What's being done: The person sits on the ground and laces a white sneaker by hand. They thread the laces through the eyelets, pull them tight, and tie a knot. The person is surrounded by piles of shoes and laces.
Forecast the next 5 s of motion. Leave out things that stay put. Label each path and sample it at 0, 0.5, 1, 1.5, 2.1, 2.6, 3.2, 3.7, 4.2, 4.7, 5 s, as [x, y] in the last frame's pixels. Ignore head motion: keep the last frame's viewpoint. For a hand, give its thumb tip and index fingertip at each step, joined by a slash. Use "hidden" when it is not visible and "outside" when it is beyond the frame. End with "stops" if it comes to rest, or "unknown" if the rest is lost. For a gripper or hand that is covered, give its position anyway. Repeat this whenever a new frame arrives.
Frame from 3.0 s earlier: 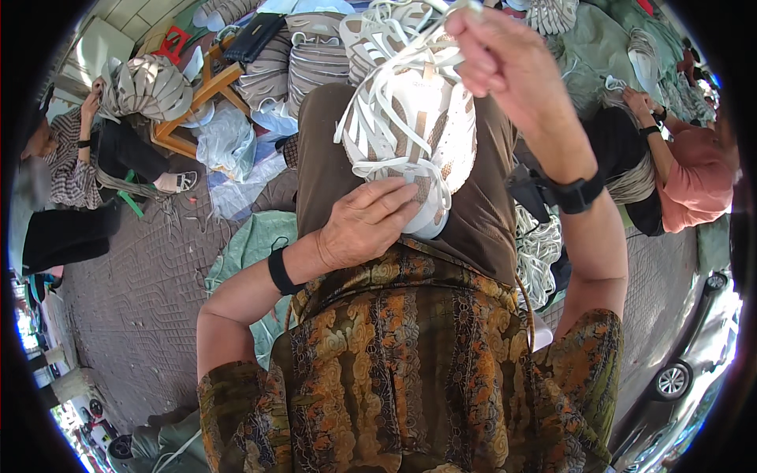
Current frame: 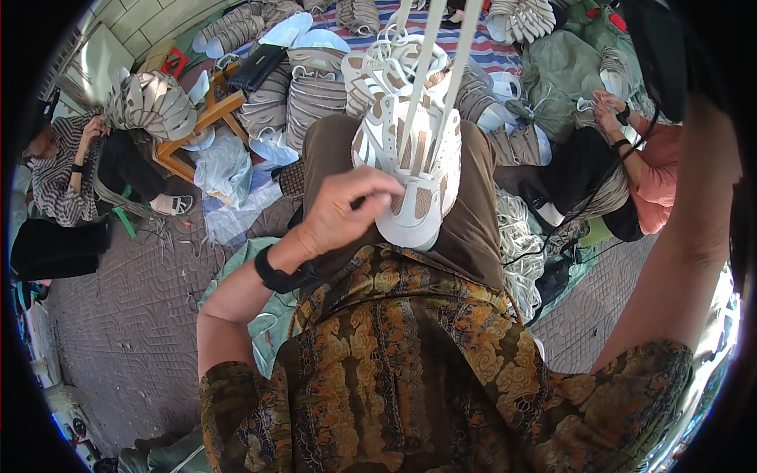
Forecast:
white and tan sneaker upper: [412, 163] [411, 168] [407, 161] [401, 156] [411, 168] [407, 167] [410, 169] [413, 172] [420, 175] [414, 179] [414, 179]
flat white shoelace: hidden [430, 138] [412, 164] [403, 157] [411, 167] [404, 164] [409, 172] [416, 172] [425, 175] [414, 181] [417, 182]
left hand: [382, 199]/[397, 187] [440, 152]/[448, 144] [296, 69]/[312, 82] [180, 116]/[190, 113] [200, 166]/[199, 151] [353, 162]/[350, 149] [340, 120]/[342, 118] [352, 132]/[357, 120] [401, 151]/[400, 143] [395, 154]/[398, 145] [394, 162]/[395, 150]

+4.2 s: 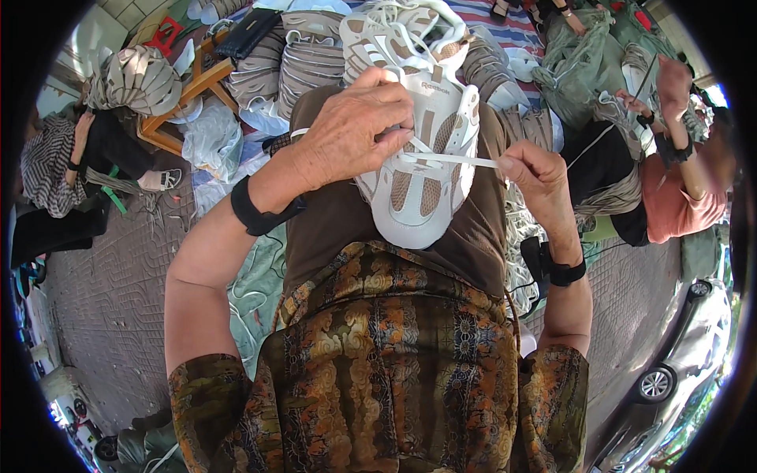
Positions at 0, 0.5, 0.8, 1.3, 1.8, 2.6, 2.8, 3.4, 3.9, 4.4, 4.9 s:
white and tan sneaker upper: [422, 156] [415, 162] [416, 161] [411, 169] [405, 167] [411, 169] [411, 168] [418, 170] [410, 166] stops
flat white shoelace: [428, 156] [415, 163] [418, 165] [414, 172] [409, 170] [418, 178] [420, 175] [416, 177] [403, 179] [392, 186] [401, 185]
left hand: [402, 134]/[402, 125] [395, 137]/[398, 127] [393, 146]/[395, 133] [429, 127]/[427, 117] [420, 95]/[433, 91] [373, 116]/[381, 117] [368, 118]/[377, 118] [400, 155]/[407, 145] [400, 159]/[399, 147] [391, 158]/[393, 152] [385, 157]/[393, 153]
right hand: [495, 163]/[503, 172] [457, 167]/[445, 154] [431, 211]/[428, 202] [436, 201]/[435, 192] [440, 182]/[436, 165] [436, 195]/[440, 184] [449, 187]/[453, 174] [433, 195]/[433, 182] [430, 195]/[426, 180] [415, 209]/[419, 197] [425, 230]/[429, 226]

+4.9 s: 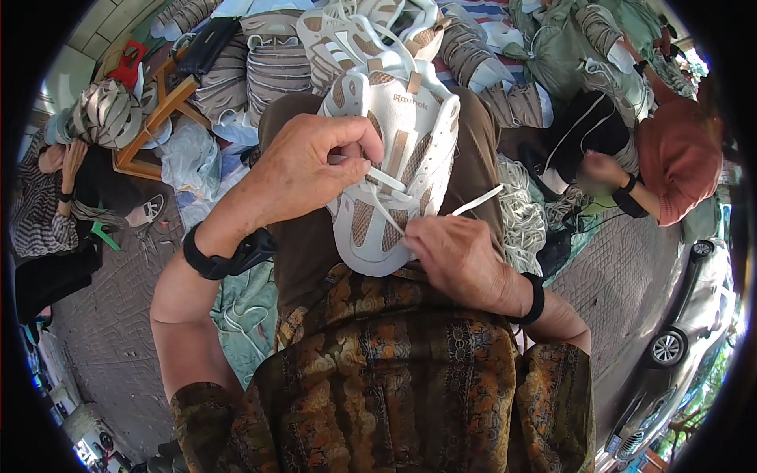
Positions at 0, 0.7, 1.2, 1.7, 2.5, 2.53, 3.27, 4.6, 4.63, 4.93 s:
white and tan sneaker upper: [390, 171] [388, 171] [392, 172] [391, 174] [391, 173] [391, 175] [390, 174] [377, 164] stops
flat white shoelace: [384, 187] [388, 188] [390, 189] [387, 191] [387, 190] [387, 191] [391, 189] [377, 171] stops
left hand: [359, 169]/[367, 162] [351, 174]/[362, 161] [372, 159]/[382, 150] [376, 164]/[380, 154] [370, 170]/[361, 163] [372, 172]/[362, 164] [375, 167]/[360, 160] [328, 103]/[311, 126] [330, 105]/[311, 124] [328, 133]/[311, 140]
right hand: [413, 240]/[417, 237] [422, 219]/[414, 197] [410, 204]/[410, 198] [432, 221]/[435, 209] [415, 220]/[410, 210] [414, 224]/[412, 215] [417, 210]/[419, 204] [403, 211]/[407, 198] [402, 215]/[406, 202] [403, 220]/[407, 207]

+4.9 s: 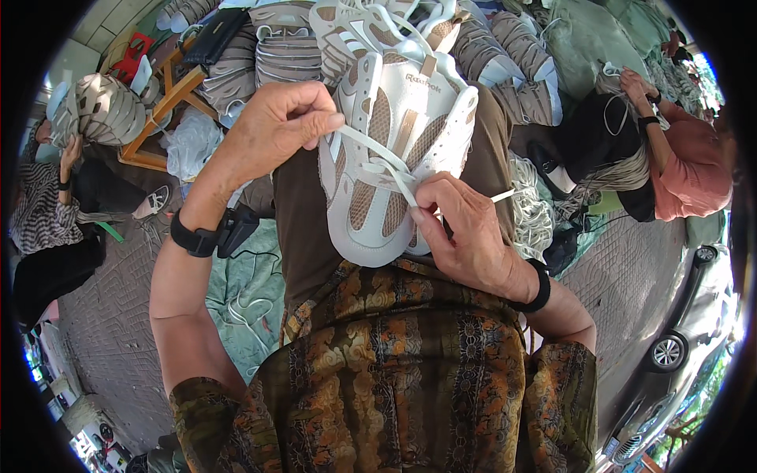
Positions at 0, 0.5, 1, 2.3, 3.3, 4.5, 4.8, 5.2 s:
flat white shoelace: [394, 167] [399, 172] [397, 187] [382, 177] [386, 176] [383, 175] [388, 174] [388, 169]
left hand: [343, 124]/[325, 131] [382, 147]/[378, 132] [390, 165]/[375, 159] [345, 157]/[322, 169] [390, 144]/[379, 135] [339, 156]/[325, 164] [361, 133]/[343, 141] [329, 133]/[315, 132]
right hand: [417, 215]/[422, 202] [429, 188]/[423, 175] [421, 210]/[423, 213] [412, 243]/[423, 238] [417, 194]/[406, 173] [421, 214]/[427, 206] [428, 224]/[432, 218] [499, 187]/[496, 179]

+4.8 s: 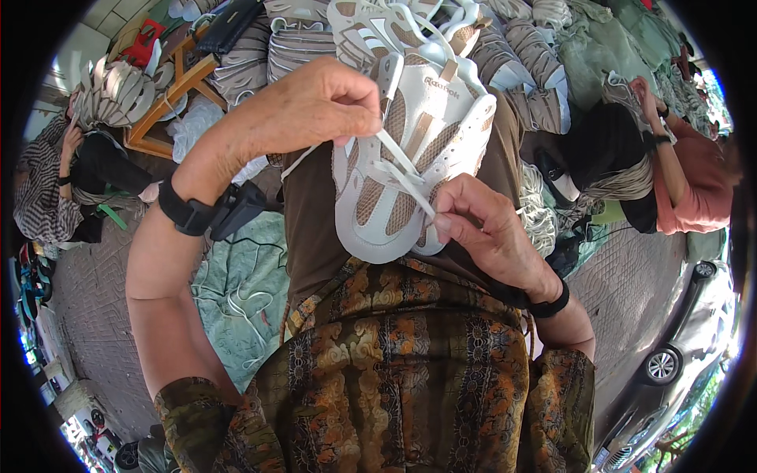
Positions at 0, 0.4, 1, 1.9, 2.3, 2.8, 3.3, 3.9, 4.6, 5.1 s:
white and tan sneaker upper: [406, 158] [404, 153] [418, 147] [431, 155] [426, 153] [409, 146] [354, 131] [365, 129] [376, 128] [392, 138]
flat white shoelace: [402, 171] [403, 166] [405, 161] [438, 163] [430, 156] [419, 153] [386, 145] [388, 147] stops
left hand: [378, 129]/[359, 136] [345, 127]/[330, 125] [316, 109]/[322, 116] [397, 106]/[408, 101] [340, 96]/[364, 83] [241, 120]/[240, 110] [156, 156]/[152, 158] [114, 224]/[115, 225] [118, 266]/[122, 270] [126, 297]/[130, 299]
right hand: [439, 223]/[443, 217] [510, 190]/[507, 182] [549, 212]/[546, 213] [592, 179]/[590, 193] [565, 173]/[563, 161] [601, 188]/[599, 183] [608, 234]/[606, 228] [630, 294]/[631, 289] [629, 251]/[630, 245] [478, 156]/[484, 153]

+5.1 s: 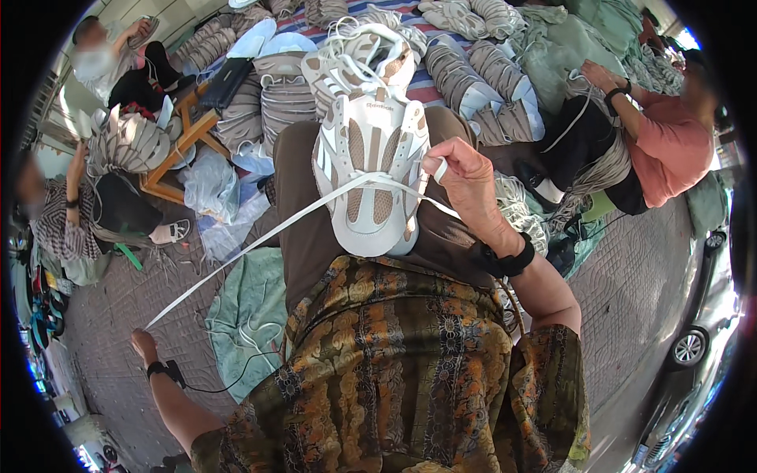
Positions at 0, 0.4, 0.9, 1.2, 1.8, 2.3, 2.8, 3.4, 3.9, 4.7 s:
white and tan sneaker upper: [371, 171] [376, 169] [358, 174] [360, 172] [366, 177] [382, 175] [383, 177] [341, 189] [314, 190] [371, 189]
flat white shoelace: [371, 179] [377, 178] [359, 180] [361, 179] [363, 181] [367, 181] [368, 183] [356, 186] [342, 187] [364, 186]
left hand: [141, 329]/[144, 330] [153, 325]/[152, 325] [158, 343]/[156, 344] [156, 327]/[155, 327] [249, 199]/[260, 184] [327, 166]/[336, 156] [324, 173]/[339, 159] [322, 171]/[329, 161] [306, 174]/[324, 162] [335, 172]/[350, 143]
right hand: [424, 165]/[429, 162] [418, 169]/[418, 164] [403, 176]/[401, 169] [409, 172]/[410, 162] [417, 175]/[405, 169] [423, 172]/[413, 170] [424, 175]/[415, 170] [400, 187]/[398, 176] [381, 190]/[379, 173] [400, 183]/[392, 162]

